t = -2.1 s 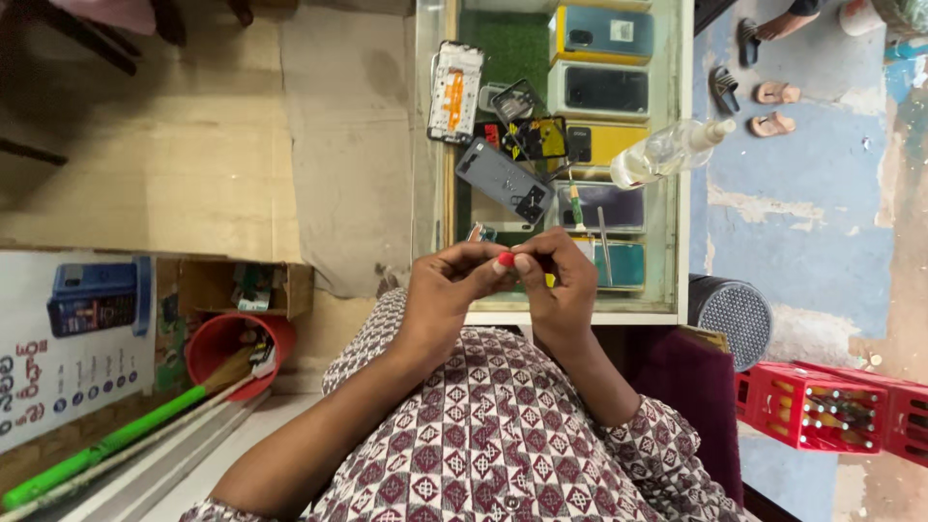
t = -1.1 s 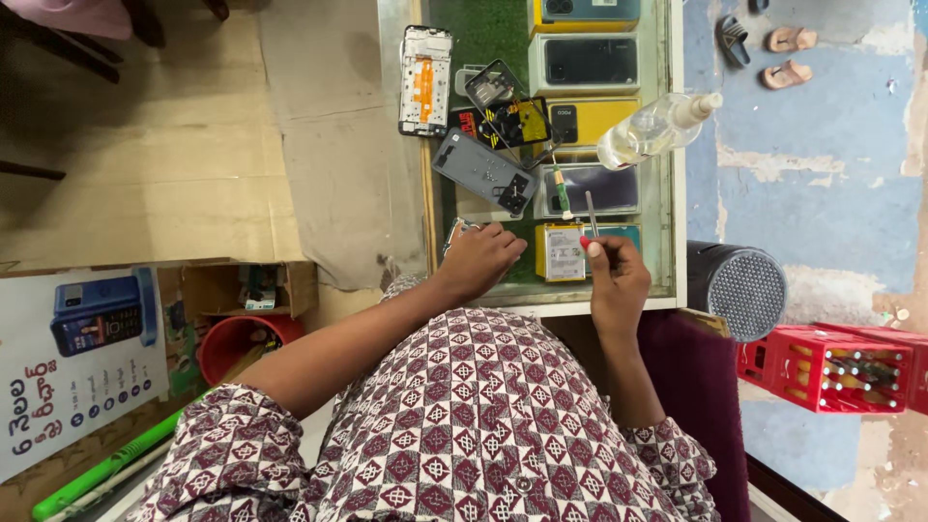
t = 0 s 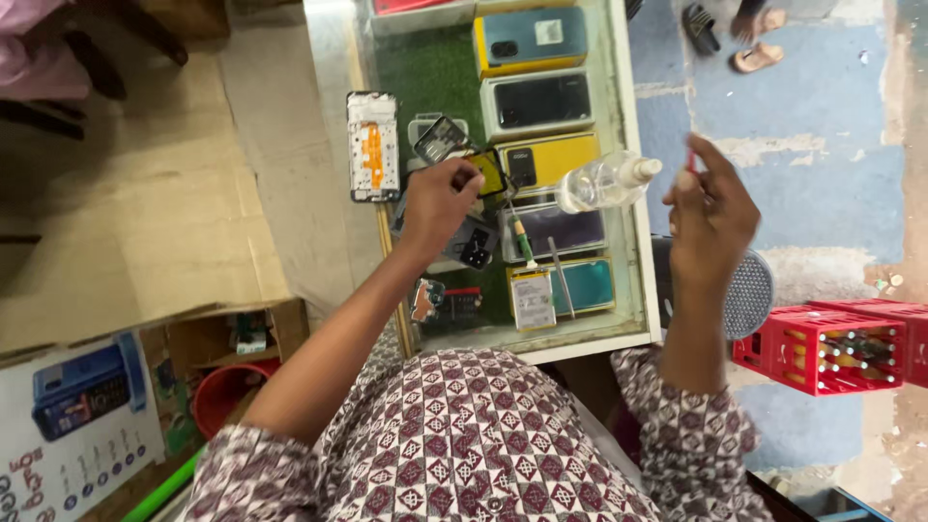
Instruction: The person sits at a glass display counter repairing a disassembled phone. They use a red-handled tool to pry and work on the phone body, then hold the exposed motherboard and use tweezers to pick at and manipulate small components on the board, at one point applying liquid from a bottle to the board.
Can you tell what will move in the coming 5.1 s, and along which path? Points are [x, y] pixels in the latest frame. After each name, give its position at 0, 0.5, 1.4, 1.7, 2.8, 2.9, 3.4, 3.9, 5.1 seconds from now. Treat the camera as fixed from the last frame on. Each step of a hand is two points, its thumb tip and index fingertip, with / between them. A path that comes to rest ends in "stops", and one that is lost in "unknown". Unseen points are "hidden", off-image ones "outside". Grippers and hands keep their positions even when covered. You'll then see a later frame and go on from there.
red toothbrush: [692, 164] [643, 141] [496, 316] [515, 306] [538, 282] [534, 280] [533, 267] [540, 264] [568, 245]
left hand: [480, 181]/[477, 180] [496, 248]/[490, 240] [500, 322]/[501, 295] [499, 328]/[501, 301] [462, 195]/[461, 181] [466, 187]/[464, 175] [482, 177]/[471, 172] [489, 174]/[479, 176] [486, 226]/[495, 230]
right hand: [681, 172]/[695, 140] [644, 147]/[638, 138] [512, 306]/[520, 300] [520, 304]/[530, 310] [546, 279]/[553, 280] [540, 276]/[548, 277] [541, 261]/[547, 262] [550, 259]/[556, 261] [572, 245]/[580, 249]

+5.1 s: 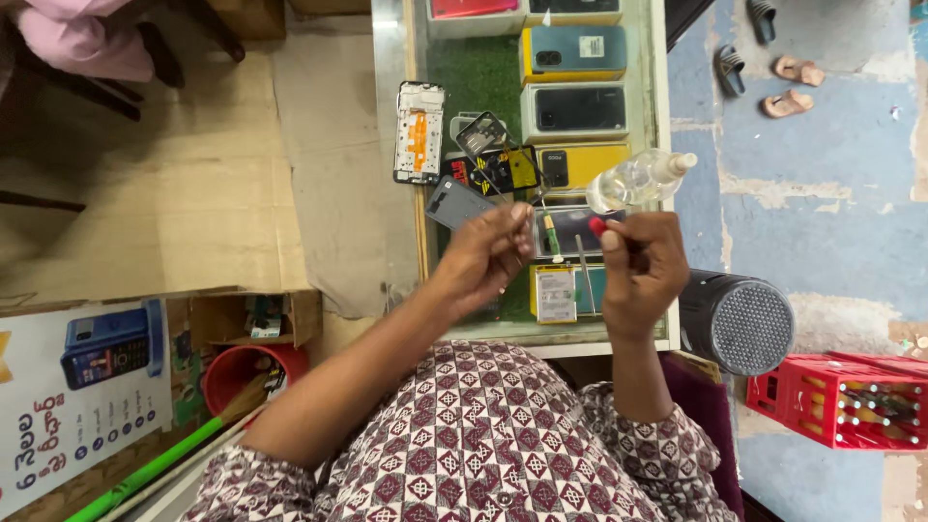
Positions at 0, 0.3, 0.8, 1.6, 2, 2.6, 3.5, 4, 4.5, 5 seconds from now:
red toothbrush: [599, 228] [578, 248] [592, 256] [589, 250] [582, 222] [553, 245] [609, 233] [604, 239] [609, 254] [609, 254]
left hand: [519, 209]/[527, 215] [521, 186]/[517, 182] [523, 166]/[511, 166] [519, 157]/[518, 156] [563, 231]/[573, 232] [541, 252]/[550, 255] [528, 168]/[528, 165] [503, 207]/[495, 212] [546, 347]/[548, 309] [459, 295]/[441, 275]
right hand: [603, 228]/[610, 233] [586, 249]/[592, 252] [601, 256]/[605, 256] [600, 250]/[603, 252] [599, 224]/[607, 226] [574, 247]/[585, 253] [602, 237]/[612, 218] [589, 238]/[594, 233] [528, 259]/[526, 251] [523, 283]/[525, 272]

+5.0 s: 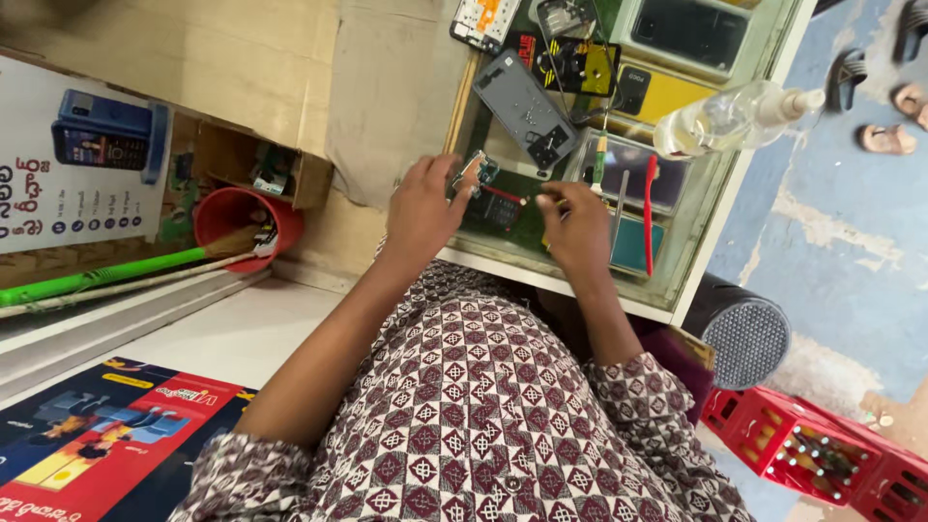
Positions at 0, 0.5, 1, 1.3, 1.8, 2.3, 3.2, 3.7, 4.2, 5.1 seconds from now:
phone motherboard with copper foil: [474, 174] [478, 172] [469, 171] [459, 167] [455, 162] [482, 159] [502, 149] [496, 160] [494, 158] [498, 145]
small phone camera module: [522, 202] hidden hidden hidden [530, 215] [514, 206] [516, 191] [530, 233] [536, 235] [520, 189]
left hand: [468, 188]/[457, 159] [481, 189]/[467, 173] [468, 163]/[475, 167] [458, 161]/[469, 165] [468, 170]/[462, 164] [490, 201]/[488, 159] [484, 174]/[505, 142] [476, 209]/[504, 170] [477, 205]/[495, 161] [485, 172]/[498, 144]
right hand: [539, 201]/[546, 191] [522, 201]/[530, 195] [505, 220]/[519, 207] [514, 210]/[520, 203] [541, 204]/[542, 196] [525, 206]/[534, 193] [528, 191]/[542, 167] [550, 229]/[585, 184] [554, 233]/[579, 205] [520, 198]/[528, 195]

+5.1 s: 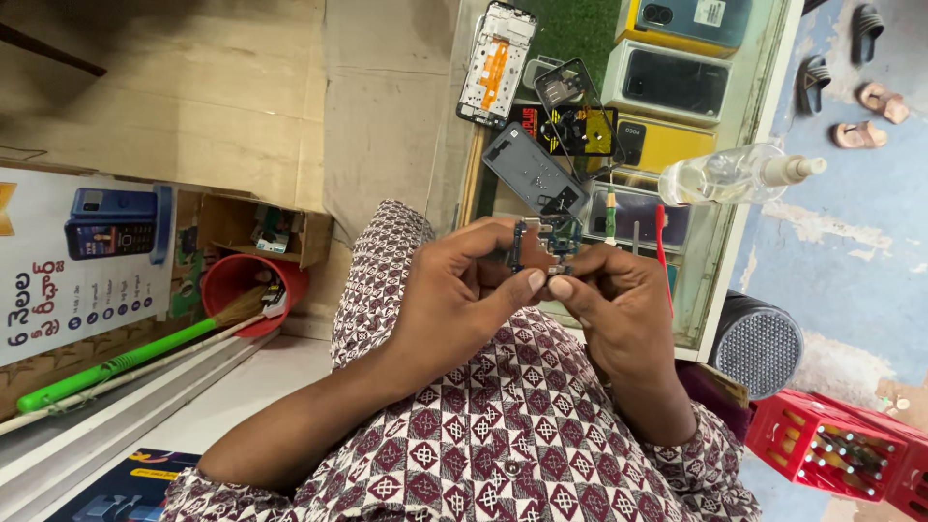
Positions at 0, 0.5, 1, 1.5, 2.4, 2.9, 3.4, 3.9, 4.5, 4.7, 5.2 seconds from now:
red toothbrush: [661, 244] [661, 244] [661, 244] [661, 244] [661, 244] [661, 244] [664, 232] [613, 259] [584, 246] [580, 242] [663, 235]
phone motherboard with copper foil: [542, 245] [513, 227] [494, 224] [527, 232] [537, 237] [520, 232] [518, 223] [507, 225] stops
small phone camera module: [558, 271] [565, 268] [571, 264] [570, 261] [568, 254] [558, 260] [557, 257] [558, 244] [544, 235] [547, 236] [553, 255]
left hand: [537, 276]/[546, 247] [509, 261]/[518, 240] [494, 257]/[500, 238] [524, 269]/[528, 256] [566, 268]/[553, 233] [552, 258]/[533, 217] [546, 253]/[537, 231] [545, 241]/[547, 232] [537, 243]/[540, 222] [540, 242]/[540, 225] [538, 251]/[539, 226]
right hand: [561, 283]/[567, 277] [578, 275]/[575, 269] [590, 266]/[585, 238] [639, 256]/[615, 238] [582, 258]/[617, 195] [635, 242]/[641, 223] [660, 259]/[669, 240] [624, 277]/[624, 269] [596, 266]/[597, 263] [591, 267]/[595, 267] [663, 249]/[667, 240]

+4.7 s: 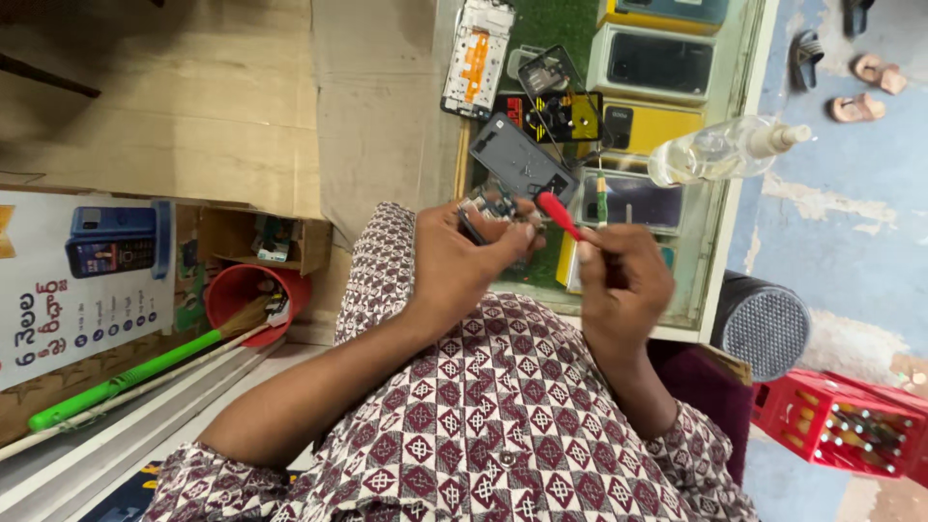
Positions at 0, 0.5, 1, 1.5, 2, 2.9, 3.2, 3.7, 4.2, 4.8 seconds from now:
red toothbrush: [561, 218] [652, 212] [631, 205] stops
phone motherboard with copper foil: [492, 212] [494, 215] [500, 230] [510, 228] [525, 219] [539, 228] [538, 231] [540, 228] [537, 222] [542, 238]
small phone camera module: [534, 219] [541, 237] [551, 250] [574, 245] [564, 250] [563, 254] [562, 256] [562, 254] hidden hidden
left hand: [527, 226]/[527, 208] [526, 234]/[526, 210] [537, 249]/[535, 219] [535, 249]/[521, 217] [535, 248]/[533, 239] [547, 266]/[548, 245] [549, 268]/[548, 246] [549, 266]/[548, 244] [542, 252]/[543, 240] [531, 236]/[540, 218]
right hand: [581, 247]/[585, 248] [656, 229]/[660, 220] [567, 262]/[580, 234] [583, 254]/[587, 237] [570, 260]/[572, 242] [573, 265]/[581, 246] [572, 269]/[580, 248] [569, 271]/[579, 251] [589, 262]/[600, 245] [570, 253]/[587, 236]

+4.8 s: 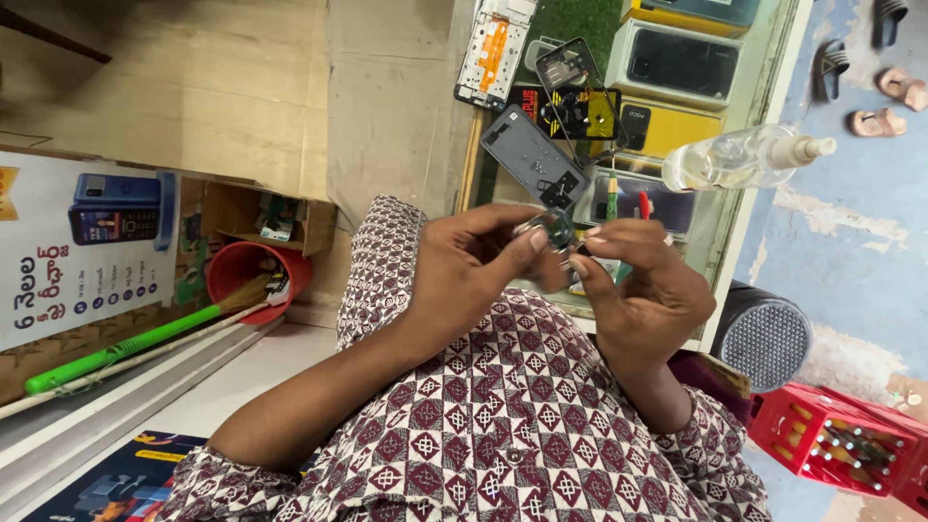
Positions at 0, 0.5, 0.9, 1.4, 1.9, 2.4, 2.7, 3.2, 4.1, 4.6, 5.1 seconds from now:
phone motherboard with copper foil: [548, 241] [571, 238] [569, 247] [571, 252] [579, 262] [581, 283] [575, 292] [557, 274] [538, 261] [517, 272] [494, 216]
left hand: [537, 238]/[547, 220] [541, 253]/[556, 241] [545, 260]/[553, 247] [548, 265]/[555, 249] [553, 274]/[557, 258] [554, 295]/[563, 274] [545, 298]/[551, 287] [542, 267]/[550, 257] [526, 235]/[532, 236] [517, 249]/[526, 244] [498, 211]/[504, 209]
right hand: [575, 258]/[595, 242] [559, 254]/[579, 243] [556, 255]/[580, 245] [556, 262]/[581, 255] [561, 274]/[586, 268] [561, 285]/[589, 287] [576, 309]/[588, 263] [579, 273]/[585, 257] [574, 219]/[572, 205] [574, 122]/[585, 118] [593, 173]/[601, 165]

